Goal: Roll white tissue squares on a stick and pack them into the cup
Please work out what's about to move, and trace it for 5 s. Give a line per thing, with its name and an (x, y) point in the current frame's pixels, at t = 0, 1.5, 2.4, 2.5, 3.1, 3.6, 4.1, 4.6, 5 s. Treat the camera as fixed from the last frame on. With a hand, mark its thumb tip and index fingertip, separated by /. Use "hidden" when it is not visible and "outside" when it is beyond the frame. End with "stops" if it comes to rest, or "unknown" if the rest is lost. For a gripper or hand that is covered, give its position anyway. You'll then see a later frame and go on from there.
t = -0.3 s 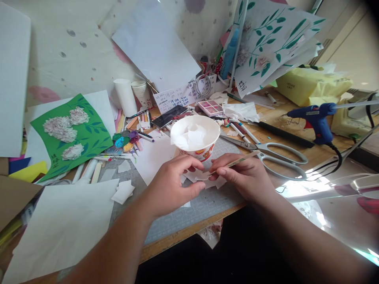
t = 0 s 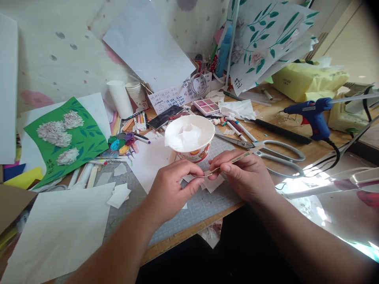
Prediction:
thin wooden stick with green print: (230, 163) (250, 170) (250, 169) (251, 168) (244, 174) (245, 171) (247, 159) (246, 156) (250, 168)
white tissue square: (197, 177) (198, 175) (198, 175) (201, 177) (201, 174) (202, 176) (192, 171) (206, 163) (203, 169)
left hand: (201, 177)/(203, 179) (206, 178)/(204, 183) (203, 177)/(196, 170) (192, 172)/(188, 172) (199, 178)/(198, 182) (200, 177)/(197, 182) (191, 175)/(187, 178) (176, 153)/(172, 135) (200, 174)/(199, 180)
right hand: (221, 168)/(218, 167) (227, 183)/(226, 173) (224, 182)/(221, 175) (224, 179)/(221, 173) (216, 180)/(210, 176) (218, 178)/(213, 175) (225, 165)/(223, 164) (226, 160)/(224, 159) (220, 173)/(217, 169)

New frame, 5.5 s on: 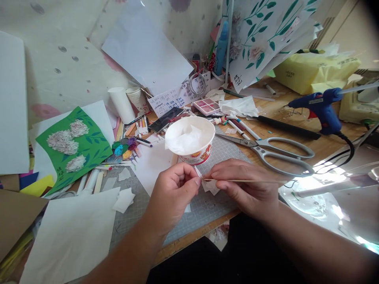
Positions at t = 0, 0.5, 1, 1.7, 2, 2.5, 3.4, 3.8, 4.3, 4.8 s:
thin wooden stick with green print: (244, 181) (264, 144) (252, 129) (233, 165) (234, 166) (232, 166) (235, 173) (245, 141) (231, 119) (242, 125)
white tissue square: (200, 174) (202, 174) (194, 171) (195, 172) (196, 172) (195, 172) (195, 168) (195, 171) (169, 148) (179, 142)
thin white tissue layer: hidden (215, 161) (200, 138) hidden hidden hidden hidden hidden hidden hidden
thin white tissue layer: hidden hidden hidden hidden hidden hidden hidden (206, 159) (197, 118) (199, 125)
left hand: (201, 179)/(197, 184) (195, 179)/(190, 182) (193, 177)/(187, 183) (198, 173)/(195, 179) (200, 173)/(196, 179) (198, 174)/(195, 179) (199, 174)/(195, 182) (192, 173)/(187, 178) (171, 156)/(167, 165) (176, 149)/(178, 138)
right hand: (215, 183)/(208, 180) (242, 148)/(240, 146) (214, 136)/(210, 138) (213, 173)/(209, 170) (211, 174)/(208, 171) (209, 172)/(205, 173) (209, 177)/(202, 175) (232, 141)/(232, 147) (211, 124)/(208, 126) (218, 131)/(212, 133)

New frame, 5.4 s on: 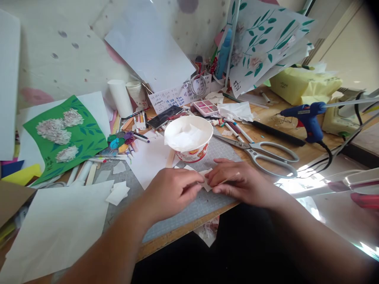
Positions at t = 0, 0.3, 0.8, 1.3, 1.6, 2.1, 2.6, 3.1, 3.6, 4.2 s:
thin wooden stick with green print: (227, 177) (223, 180) (234, 159) (227, 158) (231, 160) (238, 164) (240, 170) (239, 168) (237, 173) (238, 171)
white tissue square: (208, 185) (207, 184) (208, 177) (205, 176) (203, 172) (201, 172) stops
left hand: (198, 184)/(205, 190) (195, 189)/(207, 194) (198, 185)/(202, 190) (204, 179)/(198, 182) (204, 174)/(201, 178) (200, 172)/(197, 176) (199, 169)/(200, 175) (199, 172)/(199, 177) stops
right hand: (212, 193)/(212, 194) (210, 189)/(210, 193) (219, 166)/(217, 169) (216, 161)/(215, 165) (218, 161)/(216, 162) (221, 168)/(217, 164) (216, 173)/(213, 168) (214, 172)/(212, 167) (211, 175)/(207, 171) (213, 175)/(209, 171)

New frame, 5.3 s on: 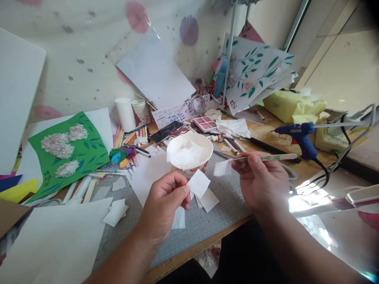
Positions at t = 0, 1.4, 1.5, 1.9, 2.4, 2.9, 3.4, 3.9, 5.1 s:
thin wooden stick with green print: (264, 159) (233, 183) (233, 184) (233, 185) (235, 180) (238, 175) (244, 159) (241, 174) (239, 182)
white tissue square: (198, 184) (197, 187) (197, 187) (198, 188) (199, 187) (198, 184) (209, 168) (201, 183) (201, 189)
left hand: (191, 189)/(188, 194) (197, 185)/(196, 189) (197, 185)/(196, 190) (197, 187)/(196, 190) (196, 190)/(195, 193) (192, 188)/(191, 194) (178, 163)/(176, 162) (192, 190)/(196, 193) (199, 186)/(199, 193)
right hand: (250, 154)/(249, 156) (212, 188)/(209, 184) (211, 189)/(208, 185) (210, 188)/(206, 185) (214, 183)/(210, 182) (217, 177)/(215, 176) (234, 155)/(230, 159) (223, 176)/(222, 173) (219, 188)/(217, 184)

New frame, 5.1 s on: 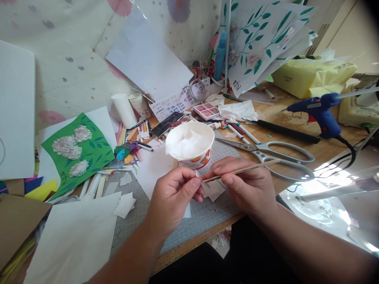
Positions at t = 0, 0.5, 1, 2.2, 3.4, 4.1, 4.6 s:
thin wooden stick with green print: (242, 170) (241, 170) (240, 169) (244, 173) (251, 154) (264, 139) (228, 195)
white tissue square: (201, 180) (201, 180) (202, 180) (200, 185) (185, 171) (180, 150) hidden
left hand: (200, 177)/(201, 184) (200, 178)/(201, 185) (201, 178)/(201, 185) (197, 181)/(196, 190) (177, 169)/(174, 177) (170, 151)/(172, 147) (171, 177)/(178, 171)
right hand: (220, 177)/(216, 174) (220, 177)/(218, 174) (221, 177)/(219, 173) (216, 179)/(213, 177) (233, 158)/(230, 158) (232, 140)/(227, 141) (216, 205)/(215, 205)

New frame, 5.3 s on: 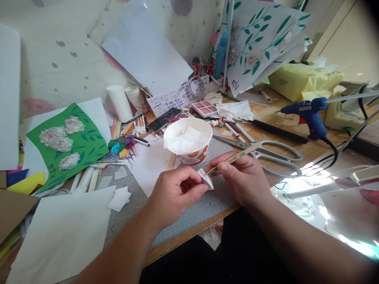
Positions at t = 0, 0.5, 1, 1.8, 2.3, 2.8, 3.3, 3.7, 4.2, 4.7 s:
thin wooden stick with green print: (232, 159) (236, 165) (230, 158) (223, 154) (235, 161) (231, 166) (231, 166) (234, 166) (234, 168) (234, 175)
white tissue square: (205, 178) (199, 172) (207, 167) (201, 177) (198, 177) (195, 175) (194, 169) (194, 166) stops
left hand: (205, 184)/(202, 190) (200, 175)/(197, 183) (194, 173)/(193, 178) (201, 180)/(204, 170) (196, 173)/(195, 176) (191, 174)/(195, 178) (193, 174)/(189, 169) (196, 176)/(195, 176) (194, 176)/(193, 178) (194, 176)/(196, 181)
right hand: (217, 166)/(215, 166) (216, 170)/(213, 167) (212, 168)/(210, 171) (212, 160)/(210, 163) (217, 169)/(211, 168) (209, 174)/(204, 173) (210, 172)/(205, 171) (213, 172)/(208, 171) (211, 175)/(207, 172) (210, 178)/(203, 173)

